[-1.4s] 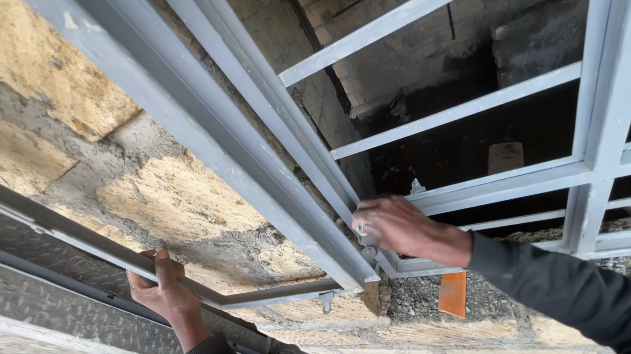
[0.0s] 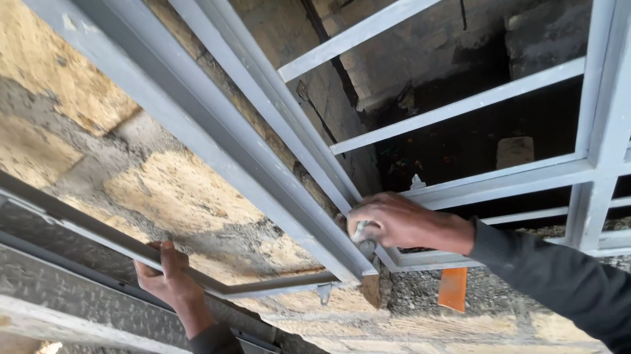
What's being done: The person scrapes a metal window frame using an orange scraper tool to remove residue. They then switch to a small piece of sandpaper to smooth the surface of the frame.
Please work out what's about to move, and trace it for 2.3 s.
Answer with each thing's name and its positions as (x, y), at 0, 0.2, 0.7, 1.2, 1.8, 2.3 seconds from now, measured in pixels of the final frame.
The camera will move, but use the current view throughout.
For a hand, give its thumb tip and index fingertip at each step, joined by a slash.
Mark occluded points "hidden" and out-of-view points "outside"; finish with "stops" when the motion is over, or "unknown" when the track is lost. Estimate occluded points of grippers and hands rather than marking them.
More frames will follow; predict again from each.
small pale piece of sandpaper: (361, 231) (365, 234) (387, 229) (391, 249) (378, 214) (508, 222)
right hand: (377, 238)/(359, 233) (380, 237)/(364, 241) (396, 232)/(379, 240) (391, 254)/(381, 253) (384, 218)/(374, 215) (501, 229)/(490, 225)

